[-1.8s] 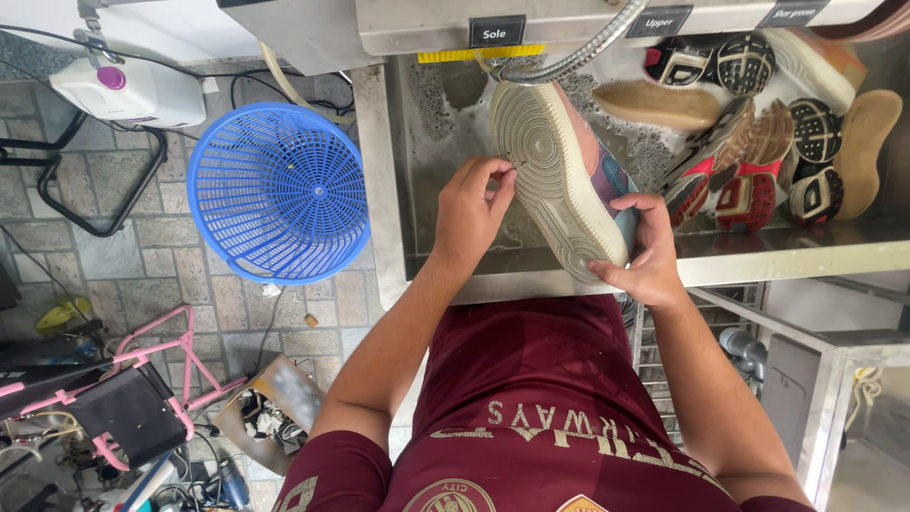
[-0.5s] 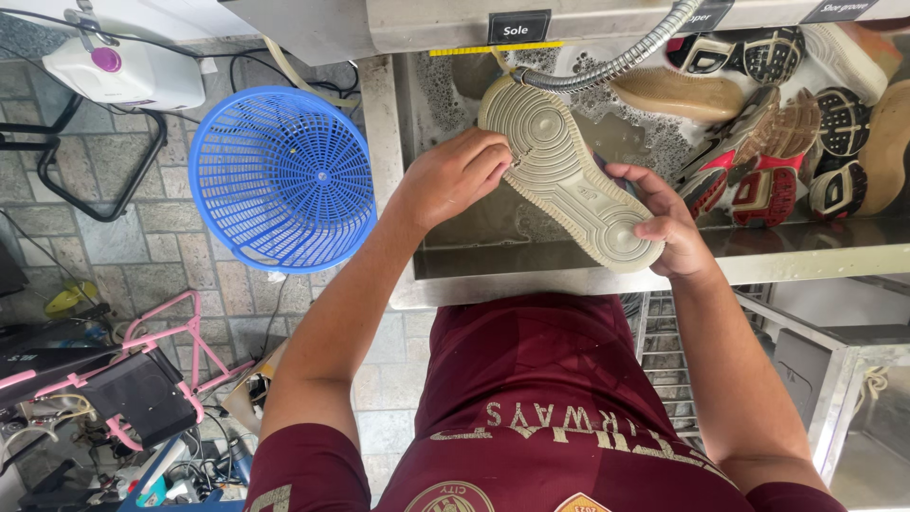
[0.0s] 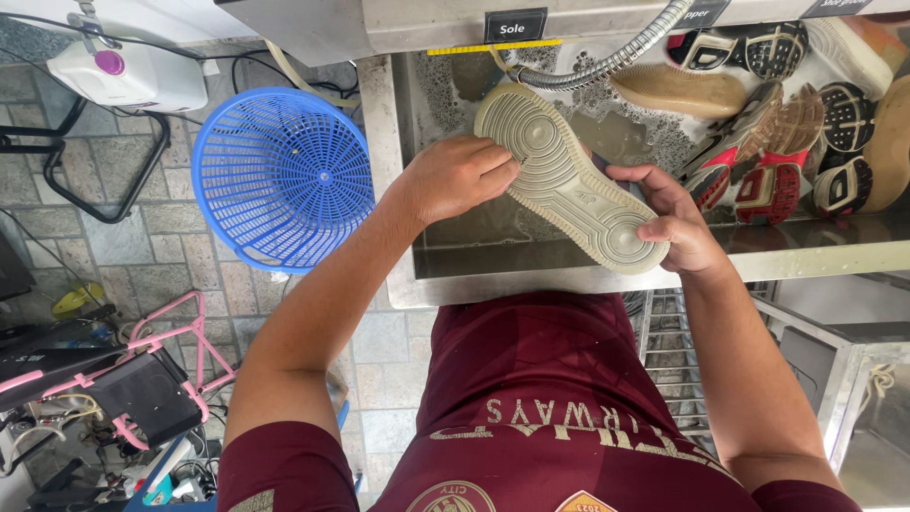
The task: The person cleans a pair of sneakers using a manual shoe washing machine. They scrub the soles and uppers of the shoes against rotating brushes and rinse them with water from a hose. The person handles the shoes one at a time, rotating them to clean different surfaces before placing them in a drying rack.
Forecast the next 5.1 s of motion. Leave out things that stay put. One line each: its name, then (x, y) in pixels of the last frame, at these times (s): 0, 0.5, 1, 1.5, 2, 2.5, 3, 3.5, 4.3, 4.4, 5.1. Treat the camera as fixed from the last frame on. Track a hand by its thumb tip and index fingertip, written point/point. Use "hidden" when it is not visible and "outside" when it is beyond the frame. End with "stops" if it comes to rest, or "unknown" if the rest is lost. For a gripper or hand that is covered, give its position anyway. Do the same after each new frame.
multicolored sneaker with cream sole: (572, 179) (572, 179) (567, 172) (564, 176) (566, 173) (565, 170) (562, 167) (552, 175) (551, 176) (551, 177) (548, 184)
left hand: (509, 174)/(511, 165) (511, 164)/(509, 157) (512, 167)/(509, 158) (505, 165)/(503, 159) (508, 164)/(503, 154) (511, 166)/(504, 160) (513, 161)/(493, 159) (503, 173)/(488, 168) (501, 172)/(480, 163) (503, 173)/(479, 164) (469, 170)/(465, 164)
right hand: (646, 232)/(613, 174) (648, 232)/(614, 175) (629, 236)/(614, 175) (626, 243)/(609, 181) (618, 245)/(612, 180) (595, 255)/(604, 189) (578, 258)/(597, 200) (569, 267)/(582, 209) (573, 267)/(588, 212) stops

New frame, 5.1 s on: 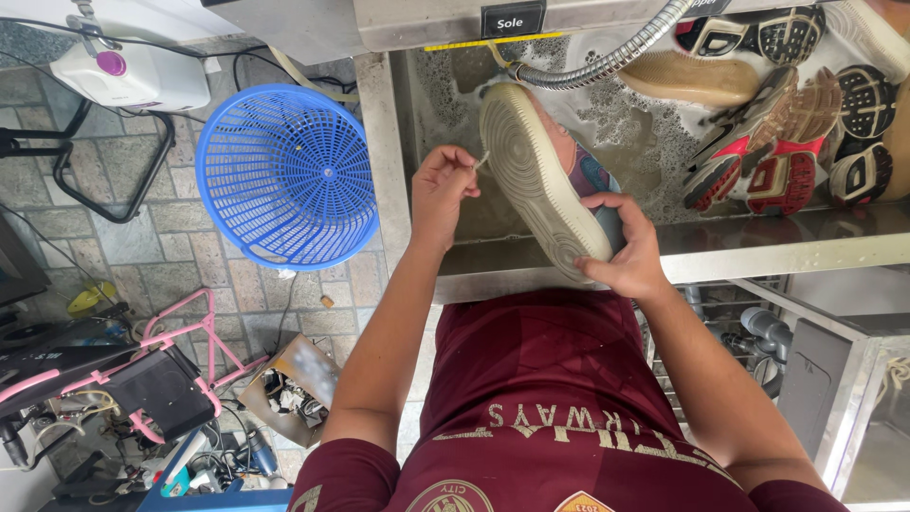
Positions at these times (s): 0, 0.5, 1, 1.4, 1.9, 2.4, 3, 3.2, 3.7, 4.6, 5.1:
multicolored sneaker with cream sole: (550, 182) (544, 172) (491, 123) (487, 120) (531, 167) (586, 222) (552, 190) (536, 161) (493, 116) (477, 114) (476, 116)
left hand: (470, 169)/(466, 164) (457, 123)/(481, 117) (436, 21)/(479, 22) (446, 14)/(488, 16) (449, 87)/(490, 73) (569, 204)/(528, 130) (444, 121)/(459, 107) (431, 92)/(455, 85) (409, 41)/(450, 30) (437, 48)/(467, 47) (437, 50)/(468, 50)
right hand: (579, 262)/(590, 205) (602, 237)/(588, 184) (529, 115)/(519, 90) (518, 118)/(517, 89) (602, 227)/(571, 182) (650, 207)/(622, 177) (672, 207)/(598, 171) (646, 230)/(585, 159) (509, 135)/(524, 68) (475, 80)/(504, 52) (478, 80)/(507, 52)

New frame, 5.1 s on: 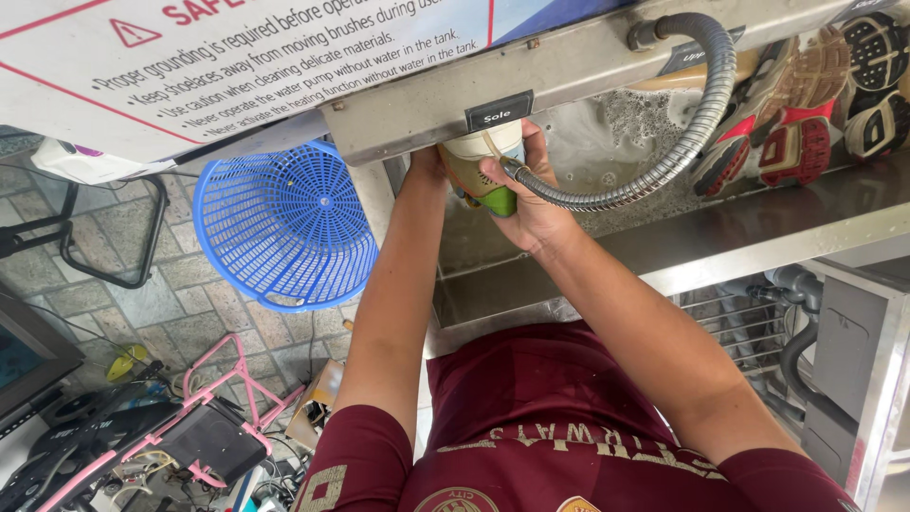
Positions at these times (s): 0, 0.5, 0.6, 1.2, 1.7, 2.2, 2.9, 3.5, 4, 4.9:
multicolored sneaker with cream sole: (482, 168) (478, 166) (479, 166) (501, 178) (524, 207) (562, 216) (532, 167) (590, 239) (698, 235) outside
left hand: (427, 96)/(457, 87) (421, 98)/(450, 91) (420, 99)/(448, 91) (418, 103)/(453, 92) (403, 146)/(445, 116) (438, 192)/(452, 148) (406, 102)/(438, 83) (524, 212)/(499, 163) (707, 249)/(648, 131) outside
right hand: (487, 163)/(509, 120) (479, 159)/(504, 120) (481, 161)/(507, 119) (518, 229)/(534, 152) (588, 308)/(574, 213) (618, 310)/(602, 222) (549, 236)/(555, 170) (649, 282)/(628, 270) (713, 305)/(748, 264) (859, 138)/outside

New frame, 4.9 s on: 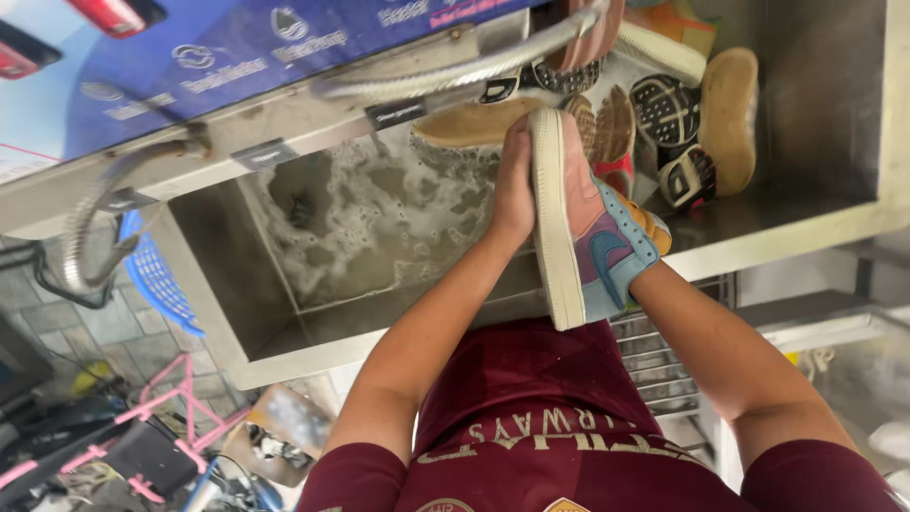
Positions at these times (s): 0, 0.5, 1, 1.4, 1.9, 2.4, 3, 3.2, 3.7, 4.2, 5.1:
multicolored sneaker with cream sole: (590, 223) (605, 197) (599, 195) (590, 184) (580, 181) (579, 157) (575, 132) (571, 127) (590, 113) (597, 101) (587, 158)
left hand: (516, 140)/(536, 117) (520, 110)/(530, 97) (513, 118)/(529, 106) (518, 95)/(523, 90) (499, 93)/(520, 94) (501, 83)/(517, 82) (507, 35)/(523, 35) (507, 29)/(517, 30) (563, 131)/(539, 100) (604, 163)/(579, 112) (577, 138)/(567, 121)
right hand: (541, 192)/(552, 140) (556, 135)/(559, 100) (556, 145)/(556, 115) (556, 151)/(555, 125) (551, 145)/(544, 123) (634, 211)/(625, 177) (610, 148)/(606, 126) (604, 136)/(600, 114) (627, 80)/(623, 72) (623, 43)/(610, 54) (585, 44)/(594, 29)

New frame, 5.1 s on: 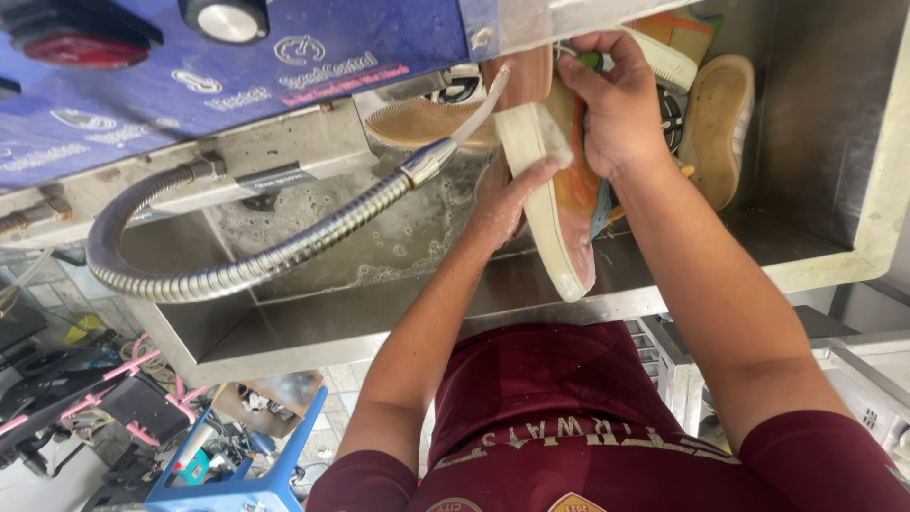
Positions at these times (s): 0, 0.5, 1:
multicolored sneaker with cream sole: (557, 185) (557, 187) (574, 157)
left hand: (548, 163)/(545, 136) (529, 157)/(534, 127) (528, 183)/(553, 141)
right hand: (567, 61)/(580, 44) (555, 59)/(557, 21) (640, 89)/(650, 55)

